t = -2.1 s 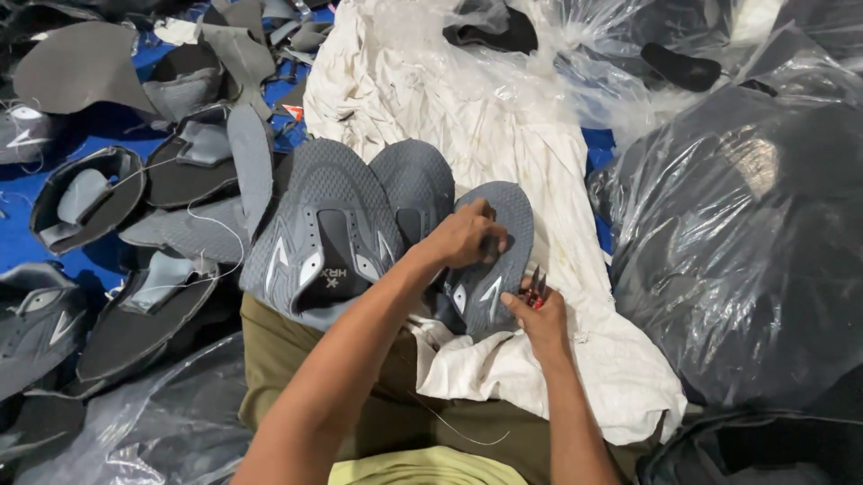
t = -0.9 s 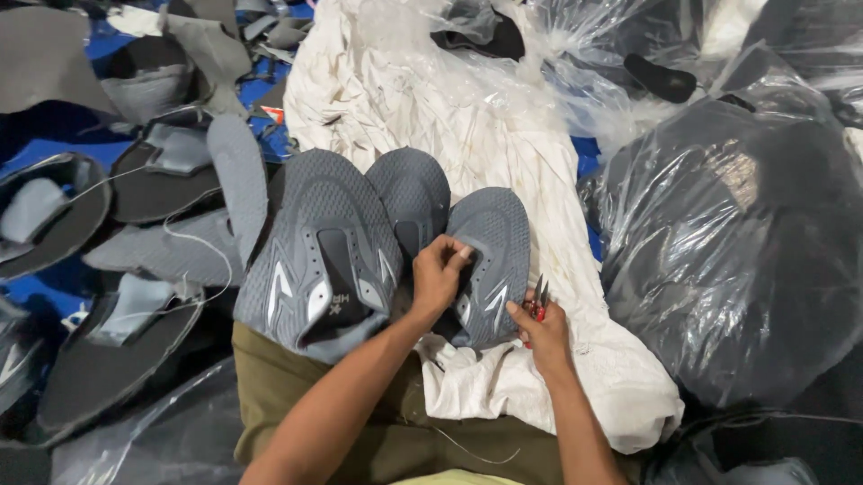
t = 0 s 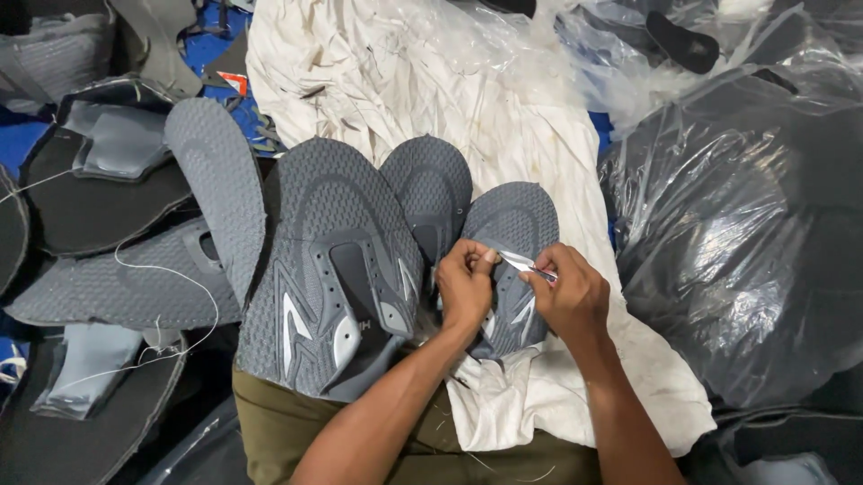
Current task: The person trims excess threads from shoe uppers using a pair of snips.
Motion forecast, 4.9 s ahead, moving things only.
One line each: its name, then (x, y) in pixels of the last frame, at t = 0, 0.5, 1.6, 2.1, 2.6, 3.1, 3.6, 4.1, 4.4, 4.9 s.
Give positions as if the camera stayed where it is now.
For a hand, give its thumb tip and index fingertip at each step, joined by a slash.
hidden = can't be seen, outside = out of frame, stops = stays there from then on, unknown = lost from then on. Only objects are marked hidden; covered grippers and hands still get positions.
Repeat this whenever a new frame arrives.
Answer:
grey knit shoe upper: (511, 263) (513, 264) (506, 263) (527, 259) (598, 262) (586, 268) (565, 272) (553, 263) (558, 264) (540, 251)
red-handled thread snips: (531, 268) (550, 266) (518, 265) (599, 266) (619, 292) (642, 319) (583, 304) (555, 299) stops
left hand: (491, 252)/(488, 255) (483, 251)/(479, 252) (484, 262)/(485, 237) (475, 259)/(473, 243) (521, 260)/(537, 243) (535, 288)/(540, 249) (519, 275)/(528, 248) (511, 275)/(509, 235) (514, 265)/(518, 235) (512, 282)/(509, 248)
right hand: (525, 273)/(544, 265) (535, 274)/(555, 267) (510, 265)/(530, 263) (565, 272)/(575, 266) (641, 319)/(632, 310) (614, 315)/(625, 300) (559, 296)/(568, 285) (534, 300)/(545, 290) stops

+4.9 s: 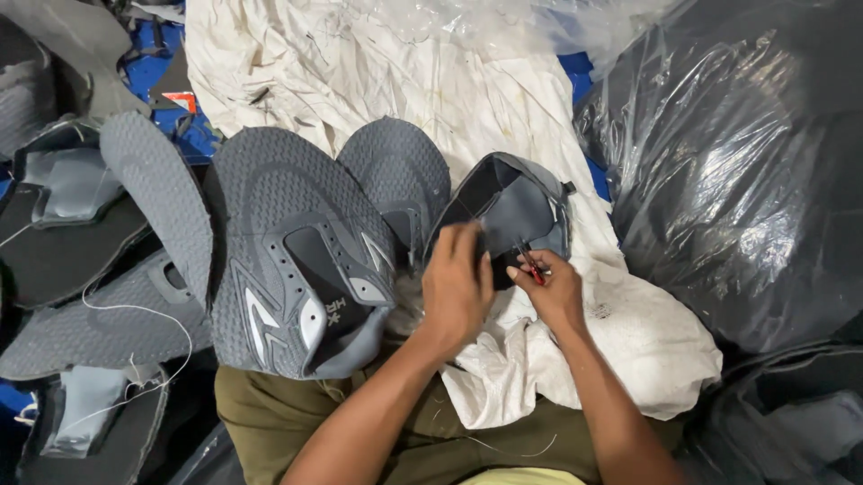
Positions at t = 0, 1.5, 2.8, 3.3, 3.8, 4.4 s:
red-handled thread snips: (531, 267) (510, 244) (499, 242) (500, 241) (504, 247) (507, 251)
right hand: (511, 273)/(521, 261) (505, 249)/(514, 238) (497, 247)/(503, 242) (495, 249)/(503, 237) (497, 251)/(504, 240) (500, 254)/(511, 243)

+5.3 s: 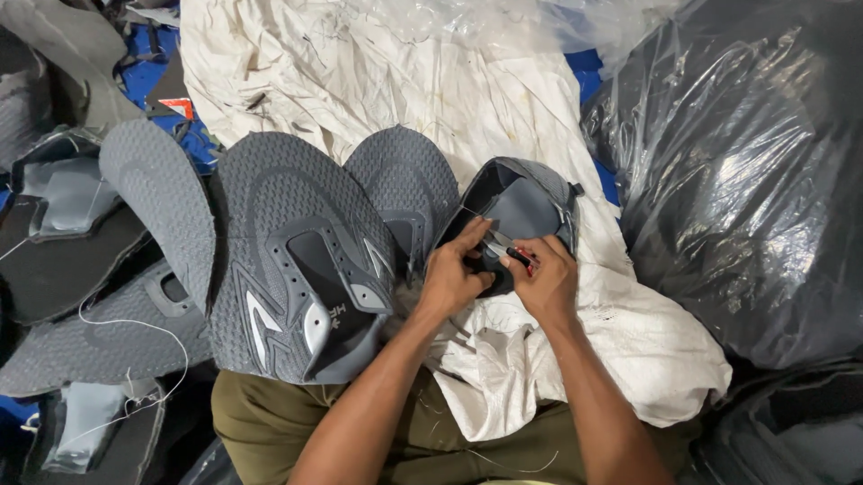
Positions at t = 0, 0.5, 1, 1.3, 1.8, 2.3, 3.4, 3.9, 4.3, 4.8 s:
grey knit shoe upper: (514, 220) (513, 220) (511, 220) (515, 219) (512, 224) (506, 234) (578, 267) (544, 236) (538, 233) (558, 247)
red-handled thread snips: (514, 252) (511, 253) (509, 250) (507, 246) (508, 255) (548, 269) (695, 292) (616, 316) (640, 295) (672, 267)
left hand: (490, 281)/(490, 220) (492, 279)/(491, 221) (490, 279)/(490, 224) (487, 277)/(490, 224) (492, 276)/(502, 222) (455, 232)/(428, 193) (522, 258)/(525, 235) (503, 248)/(501, 210) (491, 241)/(487, 207) (508, 254)/(508, 216)
right hand: (506, 258)/(516, 245) (506, 255)/(512, 244) (506, 253)/(513, 244) (505, 252)/(511, 245) (503, 254)/(508, 247) (533, 276)/(551, 274) (646, 290)/(662, 276) (596, 286)/(594, 272) (550, 300)/(540, 284) (629, 251)/(631, 250)

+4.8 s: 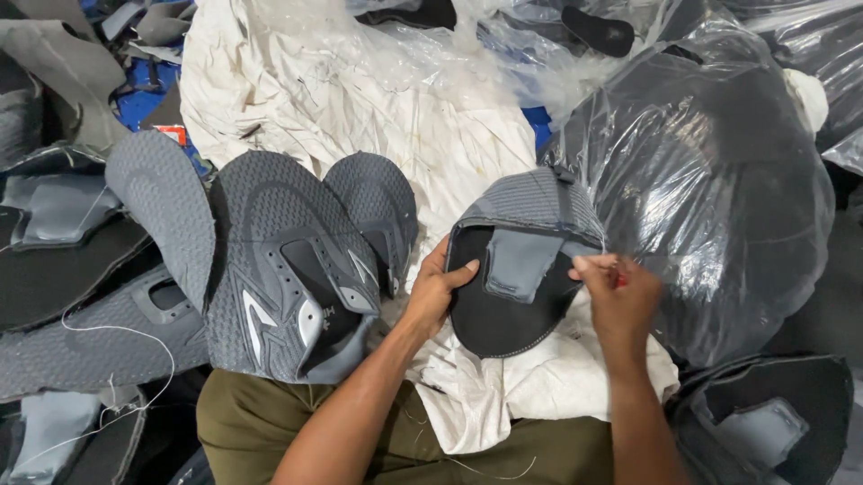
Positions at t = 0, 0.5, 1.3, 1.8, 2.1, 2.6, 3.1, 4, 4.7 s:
grey knit shoe upper: (522, 259) (513, 247) (512, 240) (529, 266) (522, 256) (504, 268) (499, 271) (503, 276) (507, 273)
red-handled thread snips: (618, 276) (729, 316) (791, 291) (604, 257) (587, 257) (567, 264) (523, 284) (516, 284) (531, 285)
left hand: (477, 265)/(478, 231) (471, 258)/(470, 228) (463, 257)/(460, 229) (496, 288)/(496, 253) (482, 264)/(481, 242) (458, 243)/(466, 248) (463, 243)/(471, 245) (468, 254)/(476, 257) (464, 252)/(470, 252)
right hand: (582, 262)/(584, 262) (686, 303)/(700, 296) (733, 270)/(745, 269) (572, 243)/(571, 268) (558, 237)/(562, 259) (549, 238)/(539, 252) (522, 294)/(522, 292) (506, 290)/(524, 296) (519, 288)/(524, 288)

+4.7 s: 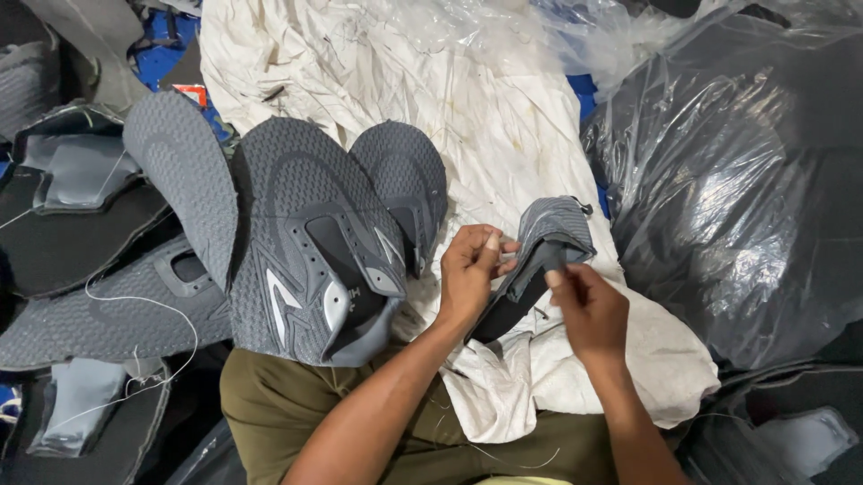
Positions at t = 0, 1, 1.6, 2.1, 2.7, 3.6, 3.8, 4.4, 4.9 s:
grey knit shoe upper: (539, 260) (571, 206) (538, 236) (529, 254) (525, 273) (513, 269) (514, 269) (513, 264) (509, 270)
red-handled thread snips: (564, 273) (583, 289) (598, 263) (610, 264) (589, 266) (554, 252) (564, 251) (526, 253) (523, 246)
left hand: (494, 237)/(501, 237) (478, 214)/(484, 217) (519, 251)/(516, 227) (508, 242)/(496, 221) (518, 275)/(523, 238) (512, 261)/(514, 250) (493, 241)/(494, 232) (486, 232)/(483, 228) (487, 236)/(480, 238)
right hand: (552, 276)/(555, 276) (552, 285)/(581, 287) (548, 265)/(570, 239) (569, 250)/(569, 258) (558, 260)/(557, 270) (517, 244)/(524, 252) (525, 254)/(531, 249) (514, 263)/(534, 244) (510, 250)/(536, 241)

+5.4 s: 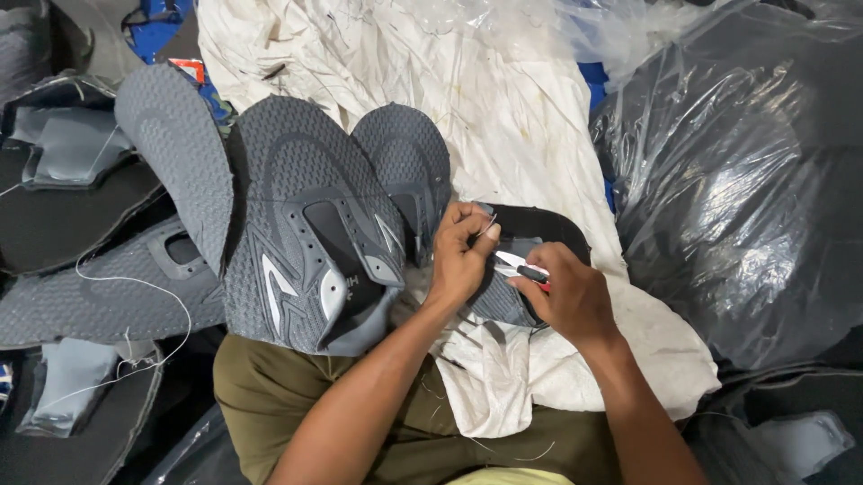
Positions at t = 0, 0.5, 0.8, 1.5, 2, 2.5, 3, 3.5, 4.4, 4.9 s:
grey knit shoe upper: (526, 264) (524, 263) (538, 242) (562, 239) (553, 242) (534, 246) (534, 247) (536, 257) (529, 256) (543, 261)
red-handled thread snips: (523, 269) (527, 289) (598, 267) (590, 268) (590, 268) (574, 268) (573, 264) (571, 263) (534, 277) (606, 285)
left hand: (496, 231)/(490, 234) (489, 219)/(489, 229) (458, 200)/(458, 205) (534, 257)/(524, 236) (528, 256)/(516, 252) (526, 245)/(515, 246) (530, 255)/(518, 253) (525, 253)/(514, 255) (523, 247)/(517, 259) (517, 237)/(525, 240)
right hand: (514, 278)/(534, 262) (503, 299)/(516, 263) (566, 274)/(575, 257) (554, 277)/(571, 265) (556, 272)/(571, 260) (562, 281)/(577, 266) (557, 262)/(573, 263) (564, 268)/(569, 269) (534, 293)/(544, 268) (579, 289)/(588, 274)

